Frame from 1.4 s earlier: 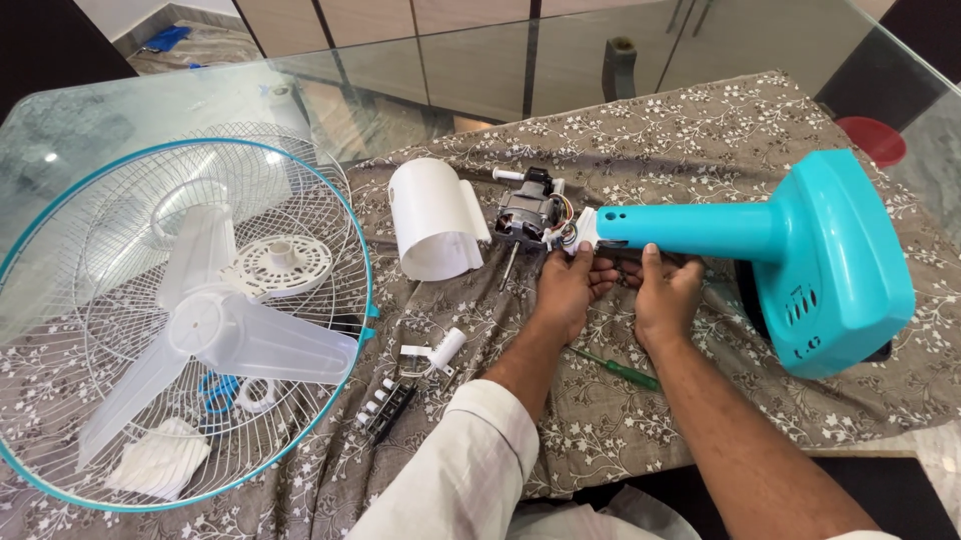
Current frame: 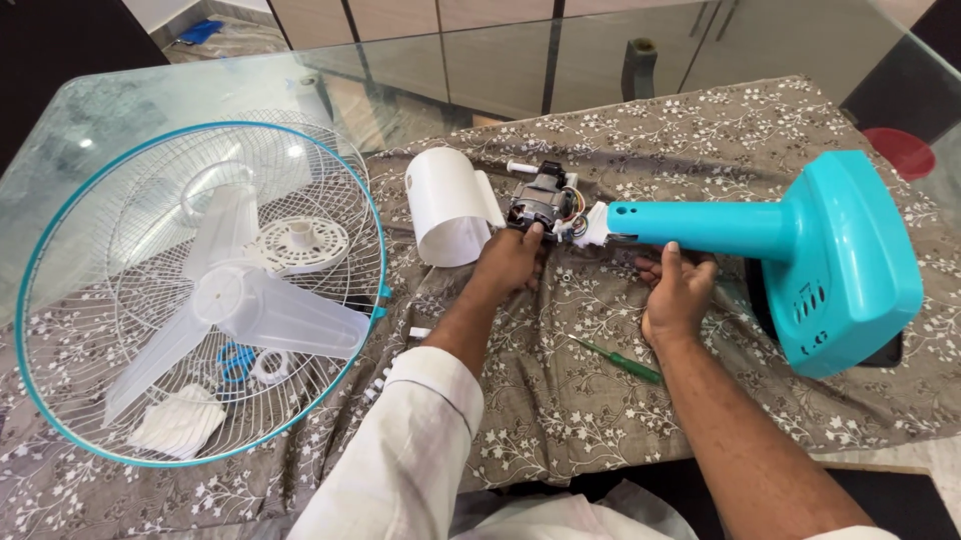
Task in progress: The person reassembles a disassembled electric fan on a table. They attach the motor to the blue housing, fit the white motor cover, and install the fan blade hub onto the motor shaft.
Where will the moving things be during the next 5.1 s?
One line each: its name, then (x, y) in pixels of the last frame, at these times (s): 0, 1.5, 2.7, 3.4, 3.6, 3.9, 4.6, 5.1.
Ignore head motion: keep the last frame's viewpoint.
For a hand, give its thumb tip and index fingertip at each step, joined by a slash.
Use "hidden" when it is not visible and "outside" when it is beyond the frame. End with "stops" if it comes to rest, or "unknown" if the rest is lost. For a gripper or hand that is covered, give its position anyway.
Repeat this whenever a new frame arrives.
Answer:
teal fan stand: (808, 252) (800, 235) (808, 229) (788, 239) stops
metal fan motor: (541, 206) (535, 258) (543, 279) (528, 275) (527, 271) (527, 271) (523, 278) (523, 278)
left hand: (539, 228)/(535, 259) (549, 294)/(551, 317) (558, 315)/(568, 335) (540, 312)/(553, 329) (536, 306)/(549, 323) (545, 304)/(554, 324) (496, 390)/(504, 381) (482, 394)/(486, 389)
right hand: (673, 246)/(683, 247) (647, 254)/(662, 244) (597, 308)/(595, 295) (593, 349)/(610, 337) (599, 342)/(615, 335) (632, 320)/(643, 320) (507, 402)/(501, 376) (497, 411)/(509, 397)

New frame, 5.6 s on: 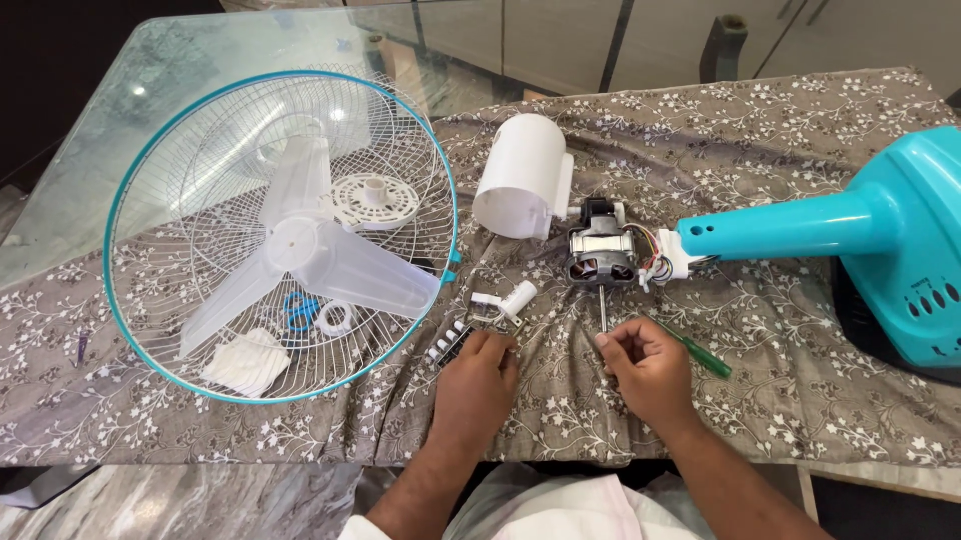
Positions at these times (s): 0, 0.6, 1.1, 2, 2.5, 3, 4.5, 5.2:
metal fan motor: (602, 247) (596, 247) (601, 242) (608, 244) (617, 243) (619, 246) (629, 270) (637, 283)
white cylindrical motor cover: (521, 177) (521, 177) (520, 165) (538, 159) (533, 151) (605, 142) (607, 215) (622, 216)
left hand: (513, 358)/(512, 344) (525, 259)/(488, 236) (515, 181)/(490, 200) (541, 200)/(486, 200) (543, 183)/(521, 201) (601, 189)/(561, 194) (595, 245)/(582, 226) (604, 258)/(561, 216)
right hand: (600, 338)/(606, 346) (585, 311)/(603, 320) (584, 296)/(594, 300) (593, 302)/(594, 327) (596, 305)/(608, 333) (597, 304)/(608, 329) (598, 305)/(600, 320) (604, 310)/(597, 317)

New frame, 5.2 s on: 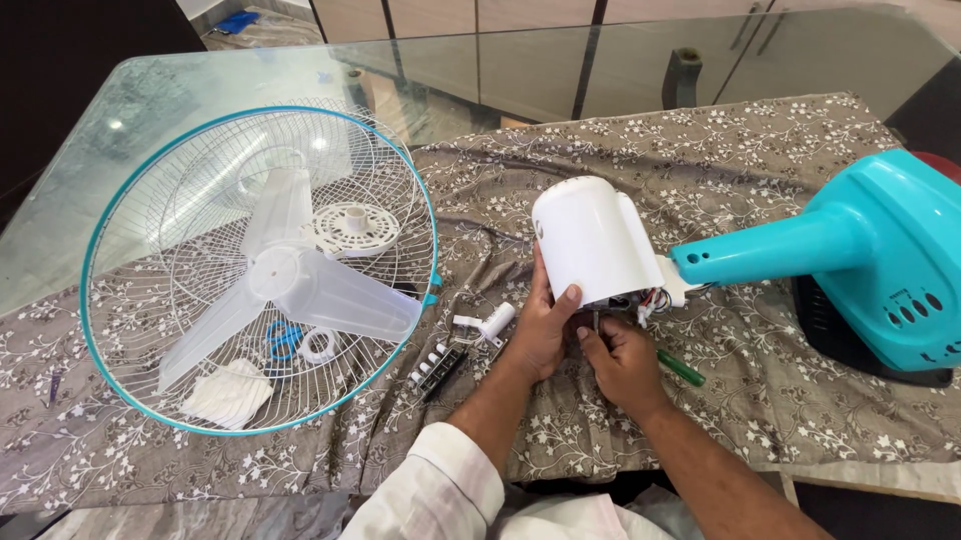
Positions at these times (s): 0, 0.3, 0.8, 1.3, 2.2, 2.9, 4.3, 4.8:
metal fan motor: (613, 306) (610, 304) (604, 303) (606, 309) (598, 330) (602, 310) (584, 328) (585, 327)
white cylindrical motor cover: (595, 243) (595, 242) (601, 246) (605, 249) (592, 270) (600, 259) (580, 275) (581, 275)
left hand: (580, 284)/(538, 244) (578, 278)/(544, 246) (576, 271)/(562, 252) (577, 285)/(565, 258) (568, 256)/(543, 243) (568, 266)/(566, 257) (539, 315)/(524, 289) (400, 239)/(379, 240)
right hand: (584, 333)/(578, 340) (583, 335)/(576, 335) (580, 336)/(577, 338) (585, 337)/(576, 333) (577, 343)/(571, 343) (581, 326)/(576, 343) (591, 351)/(603, 366) (623, 336)/(634, 357)

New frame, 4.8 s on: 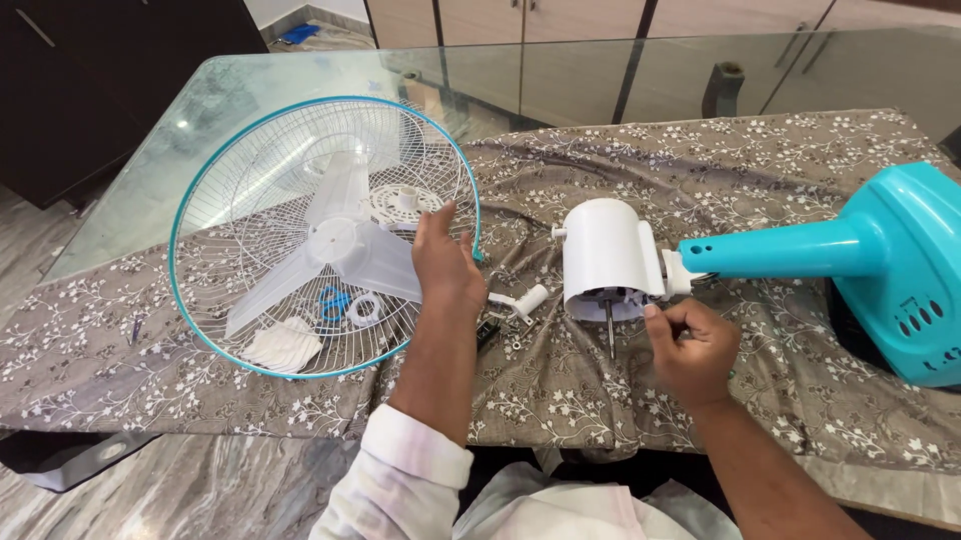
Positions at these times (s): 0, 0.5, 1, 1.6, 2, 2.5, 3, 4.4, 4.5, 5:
white round perforated plate: (404, 206) (413, 191) (539, 178) (643, 311) (661, 344) (668, 362) (671, 378) (706, 340) (706, 340) (707, 360)
green screwdriver: hidden hidden hidden hidden hidden (740, 353) (671, 348) (499, 283) stops
left hand: (449, 208)/(429, 212) (413, 184)/(414, 185) (510, 214)/(518, 218) (599, 317)/(601, 296) (623, 341)/(627, 328) (644, 360)/(654, 345) (648, 371)/(647, 359) (509, 287)/(492, 274) (510, 289)/(480, 285) (558, 326)/(541, 279)
right hand: (651, 310)/(659, 331) (686, 319)/(692, 345) (672, 334)/(677, 339) (681, 340)/(693, 331) (748, 328)/(748, 310) (773, 340)/(779, 331) (703, 346)/(714, 331) (747, 336)/(735, 317) (748, 336)/(736, 318) (740, 345)/(737, 313)

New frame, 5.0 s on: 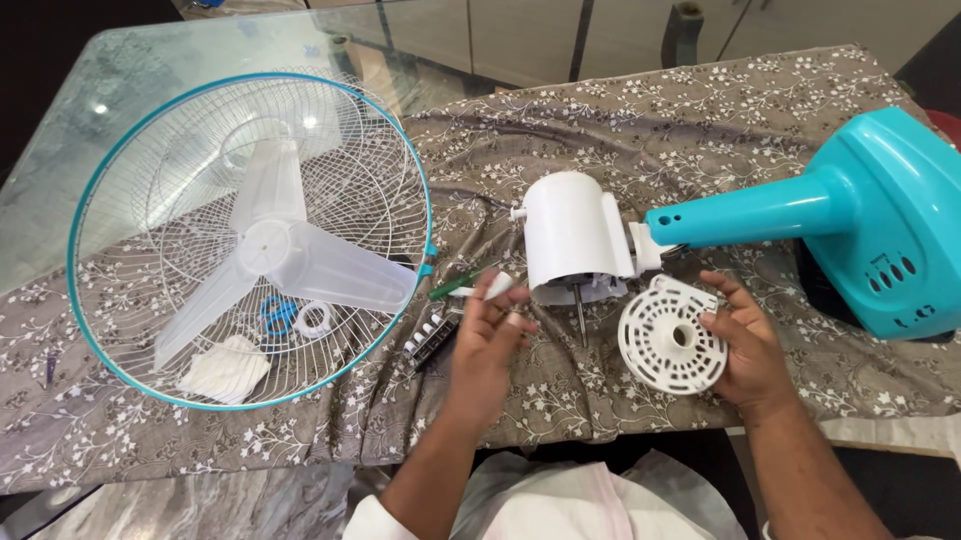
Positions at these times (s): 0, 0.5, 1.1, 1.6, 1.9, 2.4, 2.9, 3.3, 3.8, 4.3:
white round perforated plate: (674, 337) (637, 358) (599, 361) (596, 341) (590, 330) (589, 330) (588, 324) (590, 313) (596, 310) (597, 297)
left hand: (518, 319)/(497, 268) (599, 385)/(617, 363) (558, 358)/(541, 302) (576, 367)/(565, 330) (563, 343)/(548, 325) (563, 341)/(561, 319) (563, 335)/(568, 306) (576, 338)/(570, 299) (582, 324)/(522, 239) (596, 313)/(562, 217)
right hand: (707, 317)/(702, 283) (681, 318)/(660, 308) (650, 398)/(639, 310) (614, 367)/(611, 350) (600, 358)/(610, 327) (603, 354)/(603, 328) (599, 349)/(602, 328) (597, 336)/(602, 316) (602, 337)/(614, 287) (603, 325)/(605, 294)

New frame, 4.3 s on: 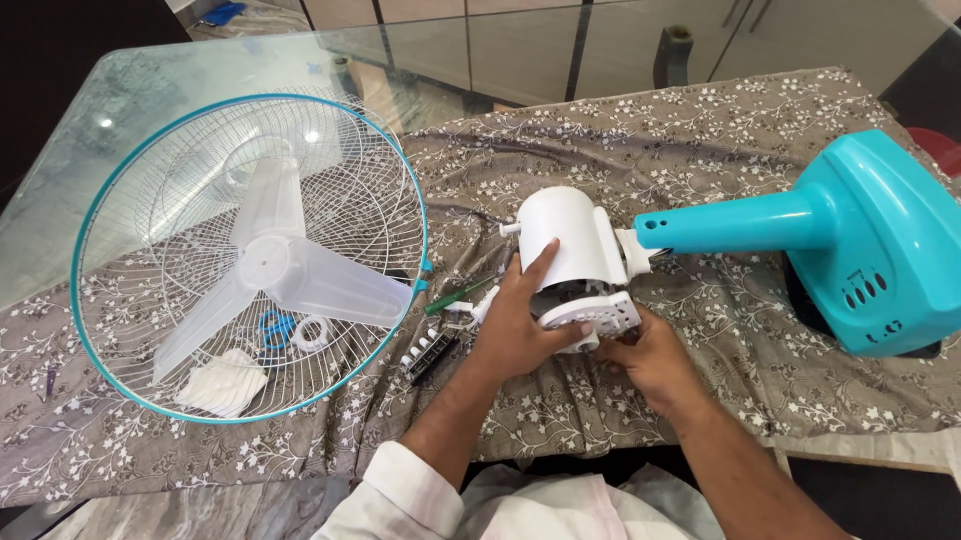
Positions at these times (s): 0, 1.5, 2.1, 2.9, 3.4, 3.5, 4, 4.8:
white cylindrical motor cover: (569, 241) (582, 233) (583, 228) (584, 224) (577, 225) (579, 223) (579, 228) (572, 232)
white round perforated plate: (589, 318) (617, 283) (615, 282) (602, 283) (592, 287) (592, 287) (589, 289) (574, 285)
left hand: (587, 335)/(553, 240) (595, 298)/(546, 270) (596, 294)/(567, 244) (586, 287)/(546, 234) (584, 287)/(534, 234) (584, 288)/(529, 233) (586, 286)/(535, 229) (549, 275)/(542, 233)
right hand: (597, 345)/(599, 314) (645, 283)/(643, 270) (645, 278)/(643, 262) (626, 283)/(633, 248) (635, 260)/(628, 234) (628, 255)/(628, 230) (623, 252)/(653, 229) (596, 281)/(610, 233)

